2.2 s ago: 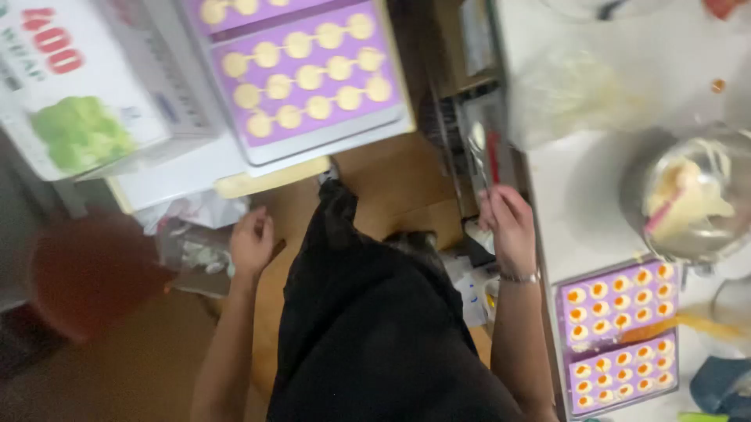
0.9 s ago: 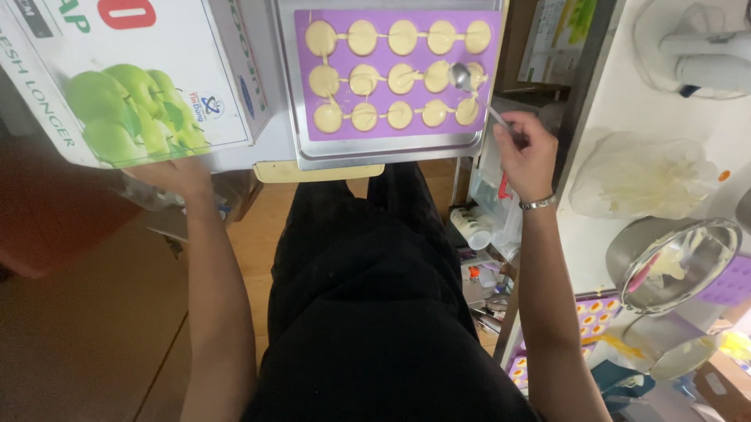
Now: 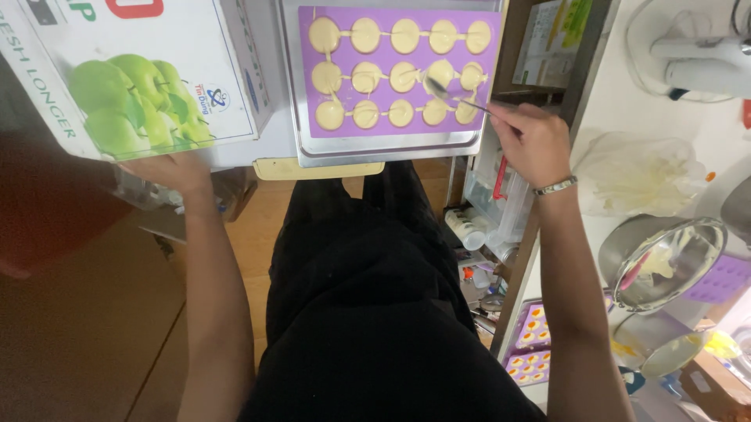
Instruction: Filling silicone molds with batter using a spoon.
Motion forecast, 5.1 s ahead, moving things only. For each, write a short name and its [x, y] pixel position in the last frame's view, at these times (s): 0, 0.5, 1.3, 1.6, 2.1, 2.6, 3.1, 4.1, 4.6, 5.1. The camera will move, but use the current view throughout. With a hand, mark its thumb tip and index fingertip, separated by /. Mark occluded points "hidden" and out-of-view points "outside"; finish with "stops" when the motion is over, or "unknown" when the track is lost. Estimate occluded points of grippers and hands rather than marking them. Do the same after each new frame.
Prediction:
metal spoon: [465, 101] [487, 97] [473, 88] [479, 101] [486, 94] [499, 110] [499, 110] [501, 78] [516, 65] [497, 67]
left hand: [157, 125]/[114, 124] [154, 126]/[124, 123] [157, 127]/[133, 120] [156, 129]/[128, 123] [161, 126]/[127, 122] [161, 129]/[126, 124] [158, 137]/[122, 134] [161, 133]/[125, 124] [159, 131]/[128, 125] [161, 134]/[122, 130]
right hand: [496, 117]/[492, 103] [518, 103]/[517, 108] [503, 111]/[497, 103] [512, 116]/[511, 109] [516, 118]/[518, 109] [519, 135]/[521, 126] [524, 135]/[525, 127] [522, 101]/[525, 98] [537, 90]/[541, 88] [522, 94]/[523, 91]

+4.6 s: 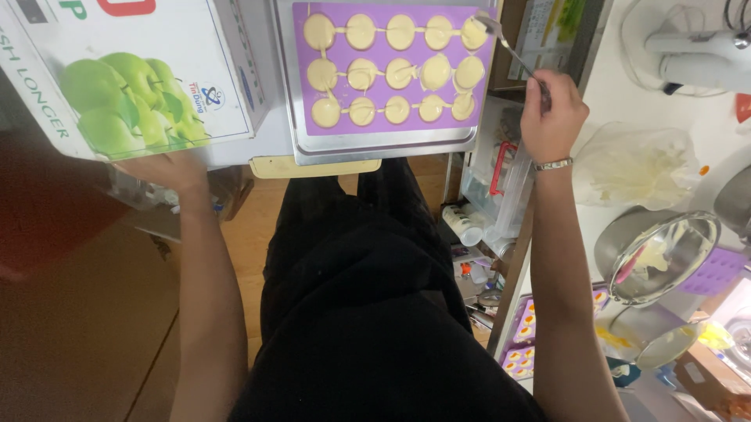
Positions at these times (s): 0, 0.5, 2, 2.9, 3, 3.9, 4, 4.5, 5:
metal spoon: [513, 53] [494, 56] [472, 63] [490, 53] [480, 66] [491, 49] [490, 47] [469, 79] [595, 139]
left hand: [152, 121]/[120, 115] [153, 124]/[114, 120] [155, 123]/[118, 126] [155, 122]/[121, 120] [154, 120]/[123, 117] [148, 113]/[122, 105] [147, 112]/[120, 103] [149, 116]/[124, 115] [305, 196]/[307, 194]
right hand: [534, 79]/[537, 76] [519, 83]/[520, 80] [493, 87]/[496, 80] [514, 77]/[518, 73] [506, 81]/[509, 75] [501, 70]/[506, 65] [507, 77]/[512, 72] [480, 108]/[467, 111] [592, 176]/[575, 179]

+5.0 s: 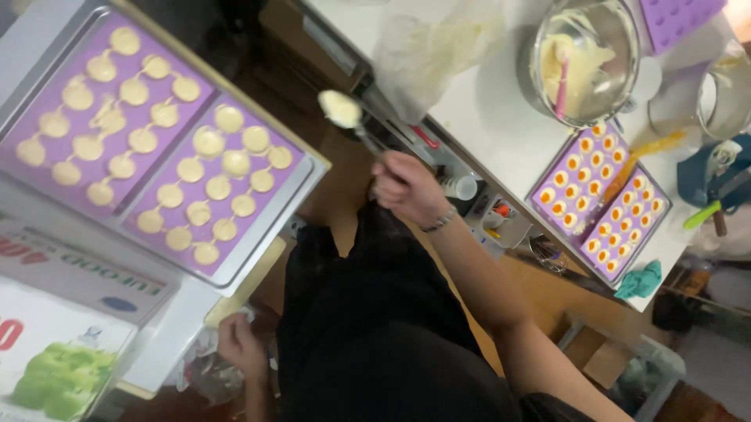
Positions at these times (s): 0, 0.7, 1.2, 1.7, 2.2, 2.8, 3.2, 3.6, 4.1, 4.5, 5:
metal spoon: [364, 136] [586, 134] [605, 155] [500, 162] [48, 128] [214, 85] [218, 156] [218, 146] [219, 161] [210, 156] [184, 165]
steel mixing bowl of batter with pink spatula: [582, 62] [582, 62] [559, 64] [208, 127] outside outside outside stops
left hand: [239, 319]/[243, 315] [437, 97]/[456, 103] [433, 115]/[468, 125] [155, 263]/[231, 230] outside outside outside [82, 396]/[75, 394] [78, 328]/[67, 338] [77, 322]/[74, 335] [74, 321]/[73, 333]
right hand: [392, 159]/[380, 173] [585, 160]/[573, 160] [596, 183]/[590, 188] [519, 187]/[521, 213] [86, 120]/[96, 117] [250, 92]/[253, 92] [238, 148]/[237, 140] [232, 142]/[230, 138] [238, 151]/[230, 145] [227, 145]/[221, 142] [210, 155]/[204, 153]

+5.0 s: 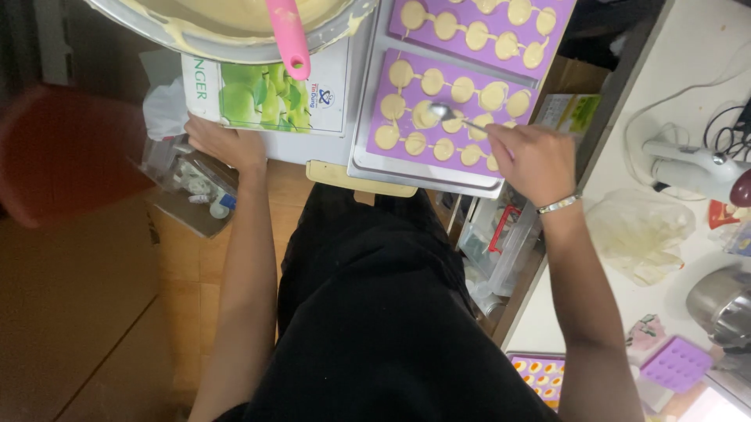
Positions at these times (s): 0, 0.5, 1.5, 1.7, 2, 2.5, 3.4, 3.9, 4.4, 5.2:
metal spoon: [467, 123] [489, 142] [502, 133] [497, 82] [392, 29] [479, 106] [442, 82] [447, 90] [441, 94] [440, 78]
right hand: [493, 140]/[490, 133] [509, 158]/[512, 148] [512, 161]/[499, 160] [517, 119]/[500, 113] [440, 55]/[434, 42] [499, 132]/[501, 126] [463, 102]/[462, 92] [471, 100]/[470, 95] [468, 97]/[467, 93] [471, 86]/[469, 81]

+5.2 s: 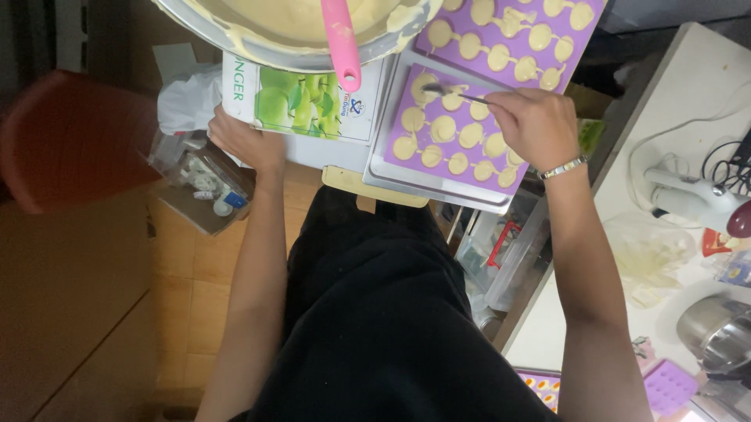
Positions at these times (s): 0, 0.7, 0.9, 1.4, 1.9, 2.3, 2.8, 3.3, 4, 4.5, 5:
metal spoon: [462, 96] [463, 97] [463, 87] [484, 116] [487, 119] [496, 122] [506, 109] [505, 110] [522, 134] [528, 128] [505, 136]
right hand: [492, 106]/[490, 101] [487, 105]/[488, 96] [486, 97]/[486, 88] [505, 130]/[504, 125] [510, 133]/[511, 128] [520, 135]/[521, 129] [527, 124]/[527, 121] [522, 123]/[524, 115] [535, 150]/[536, 144] [545, 143]/[548, 137] [520, 153]/[525, 149]

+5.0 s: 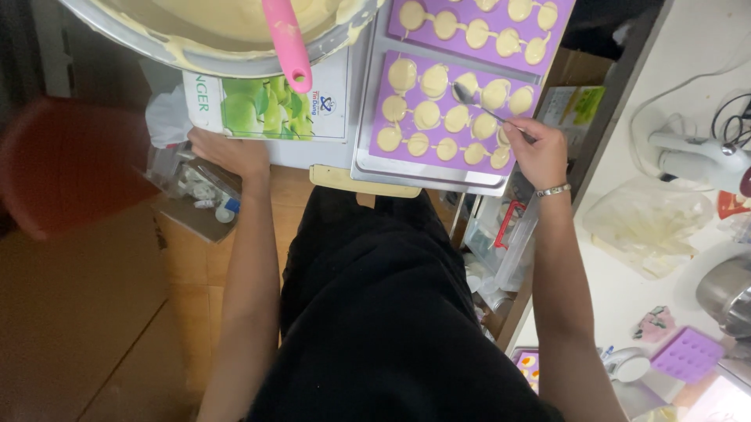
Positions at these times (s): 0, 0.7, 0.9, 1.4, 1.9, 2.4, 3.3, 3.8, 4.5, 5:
metal spoon: [489, 111] [500, 118] [498, 111] [501, 106] [492, 114] [508, 102] [506, 100] [452, 50] [497, 113] [476, 110]
right hand: [507, 128]/[512, 122] [522, 127]/[526, 121] [518, 119]/[522, 114] [523, 119]/[527, 117] [509, 129]/[512, 125] [518, 115]/[524, 111] [522, 137]/[505, 123] [524, 90]/[510, 74] [503, 140]/[507, 137] [488, 133]/[491, 127]

